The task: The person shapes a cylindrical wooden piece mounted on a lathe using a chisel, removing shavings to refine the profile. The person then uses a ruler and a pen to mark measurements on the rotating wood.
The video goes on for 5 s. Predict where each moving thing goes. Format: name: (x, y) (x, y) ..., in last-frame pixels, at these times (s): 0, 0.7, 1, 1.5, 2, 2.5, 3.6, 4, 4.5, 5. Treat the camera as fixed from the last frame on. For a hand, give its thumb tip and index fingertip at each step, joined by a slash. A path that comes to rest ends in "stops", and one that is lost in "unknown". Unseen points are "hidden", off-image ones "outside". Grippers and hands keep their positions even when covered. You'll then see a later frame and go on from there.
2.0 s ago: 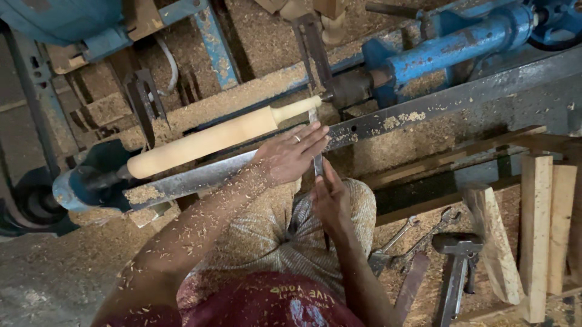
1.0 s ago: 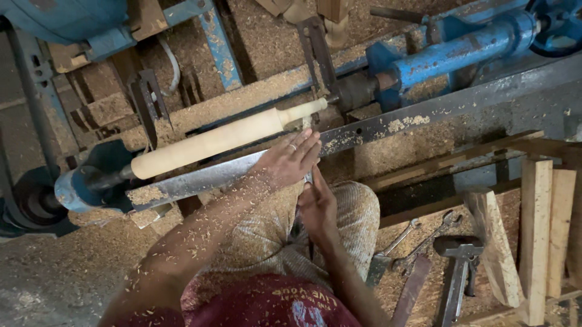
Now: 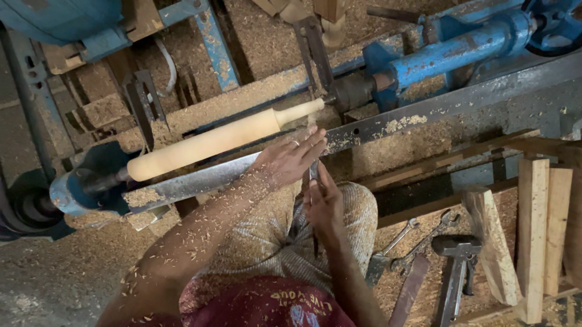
narrow steel chisel with pointed tang: (314, 179) (316, 179) (316, 179) (317, 185) (319, 177) (323, 177) (330, 176) (335, 176) (342, 174) (353, 168)
left hand: (308, 156)/(323, 140) (308, 160)/(324, 141) (309, 159)/(324, 142) (306, 168)/(327, 147) (313, 162)/(327, 138) (316, 161)/(330, 139) (315, 165)/(331, 137) stops
right hand: (313, 184)/(317, 163) (316, 183)/(319, 162) (317, 184)/(320, 163) (315, 188)/(312, 187) (320, 175)/(311, 180) (321, 178)/(314, 182) (331, 179)/(322, 179) (334, 177)/(326, 176) (342, 176)/(335, 180) (354, 169)/(345, 173)

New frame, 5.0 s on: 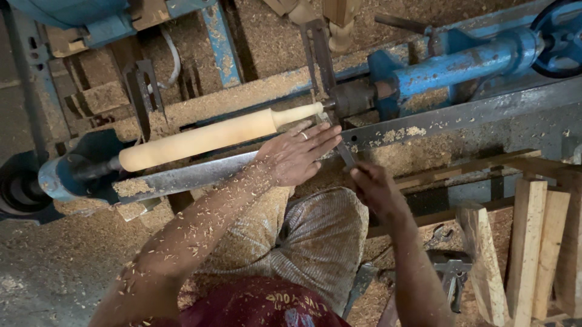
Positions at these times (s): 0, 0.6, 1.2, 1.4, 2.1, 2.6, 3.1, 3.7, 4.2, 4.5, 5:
narrow steel chisel with pointed tang: (355, 172) (349, 174) (338, 180) (335, 181) (327, 181) (328, 181) (342, 176) (349, 172) (330, 185) (357, 216) (372, 285)
left hand: (318, 167)/(337, 137) (320, 166)/(334, 136) (324, 162)/(334, 135) (323, 162)/(334, 136) (323, 162)/(331, 136) (322, 163)/(333, 135) (321, 164)/(335, 134) (319, 166)/(335, 134) (320, 171)/(330, 140) (316, 161)/(328, 134) (301, 186)/(305, 152)
right hand: (356, 172)/(347, 176) (349, 176)/(342, 174) (336, 179)/(331, 181) (334, 181)/(328, 181) (325, 181)/(319, 184) (329, 182)/(321, 181) (342, 178)/(334, 179) (347, 174)/(342, 178) (331, 186)/(325, 185) (354, 229)/(355, 218) (358, 300)/(372, 289)

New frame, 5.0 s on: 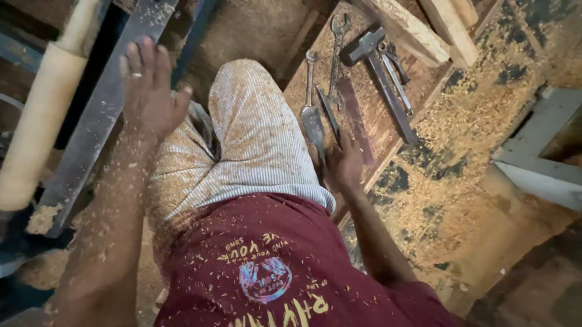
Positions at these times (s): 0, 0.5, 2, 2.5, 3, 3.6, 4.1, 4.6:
wide flat dark steel chisel: (316, 138) (322, 138) (180, 32) (167, 16) (163, 16) (167, 30) (165, 29) (180, 21)
left hand: (191, 85)/(161, 47) (128, 164)/(107, 146) (166, 33)/outside (165, 30)/outside (151, 26)/outside (165, 32)/outside (168, 35)/outside (149, 25)/outside
right hand: (337, 149)/(341, 131) (322, 161)/(329, 146) (225, 63)/(217, 46) (218, 50)/(204, 30) (218, 43)/(203, 26) (208, 60)/(194, 37) (201, 54)/(189, 35) (224, 43)/(208, 27)

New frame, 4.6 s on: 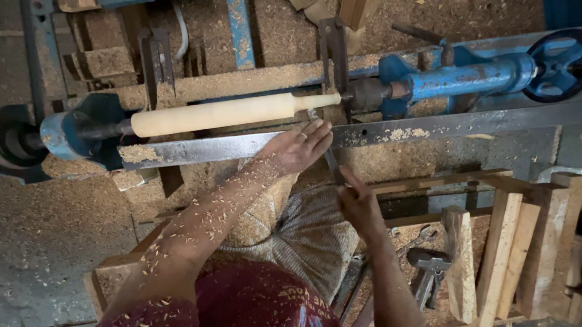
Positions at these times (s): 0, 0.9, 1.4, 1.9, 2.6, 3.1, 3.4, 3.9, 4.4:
left hand: (304, 134)/(322, 127) (313, 151)/(331, 133) (314, 149)/(334, 133) (305, 140)/(323, 130) (307, 146)/(322, 130) (308, 143)/(327, 133) (312, 149)/(327, 134) (314, 148)/(327, 134) (308, 151)/(328, 136)
right hand: (340, 191)/(339, 172) (327, 192)/(329, 169) (329, 192)/(328, 170) (342, 190)/(341, 172) (333, 191)/(334, 170) (333, 190)/(333, 170) (339, 190)/(340, 169) (343, 188)/(341, 168) (324, 191)/(325, 169)

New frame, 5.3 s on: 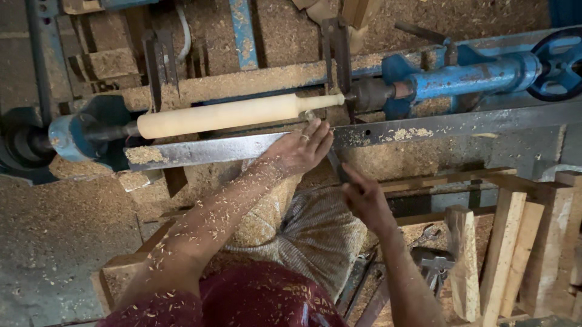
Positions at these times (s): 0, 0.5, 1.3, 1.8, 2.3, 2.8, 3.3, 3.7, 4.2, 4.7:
left hand: (313, 144)/(328, 135) (310, 144)/(325, 129) (315, 149)/(339, 138) (318, 150)/(333, 135) (316, 150)/(333, 137) (314, 153)/(337, 137) (320, 151)/(339, 135) (297, 136)/(326, 127) (310, 152)/(330, 140) (307, 153)/(334, 143)
right hand: (346, 187)/(344, 166) (334, 192)/(334, 172) (324, 192)/(328, 169) (339, 190)/(340, 171) (337, 193)/(338, 172) (332, 193)/(334, 172) (327, 189)/(332, 166) (332, 193)/(335, 170) (339, 194)/(342, 174) (346, 191)/(342, 171)

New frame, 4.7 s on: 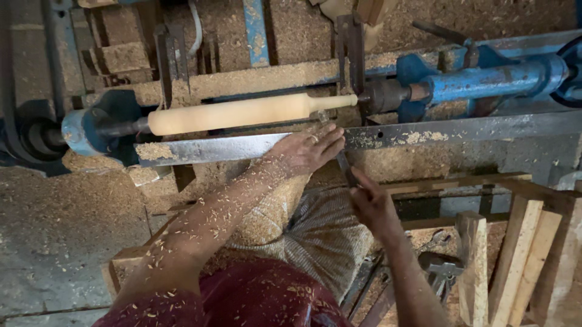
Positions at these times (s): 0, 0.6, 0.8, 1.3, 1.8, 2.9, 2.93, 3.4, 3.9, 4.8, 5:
left hand: (315, 149)/(342, 140) (318, 154)/(339, 138) (314, 154)/(333, 137) (295, 133)/(325, 131) (313, 141)/(329, 125) (319, 151)/(340, 134) (319, 151)/(340, 134) (317, 149)/(340, 134) (315, 143)/(337, 129) (314, 149)/(334, 134) (316, 146)/(335, 133)
right hand: (353, 189)/(350, 169) (358, 187)/(352, 165) (358, 185)/(351, 160) (361, 183)/(355, 162) (363, 181)/(356, 159) (343, 192)/(344, 170) (344, 193)/(345, 173) (347, 190)/(350, 169) (349, 190)/(350, 169) stops

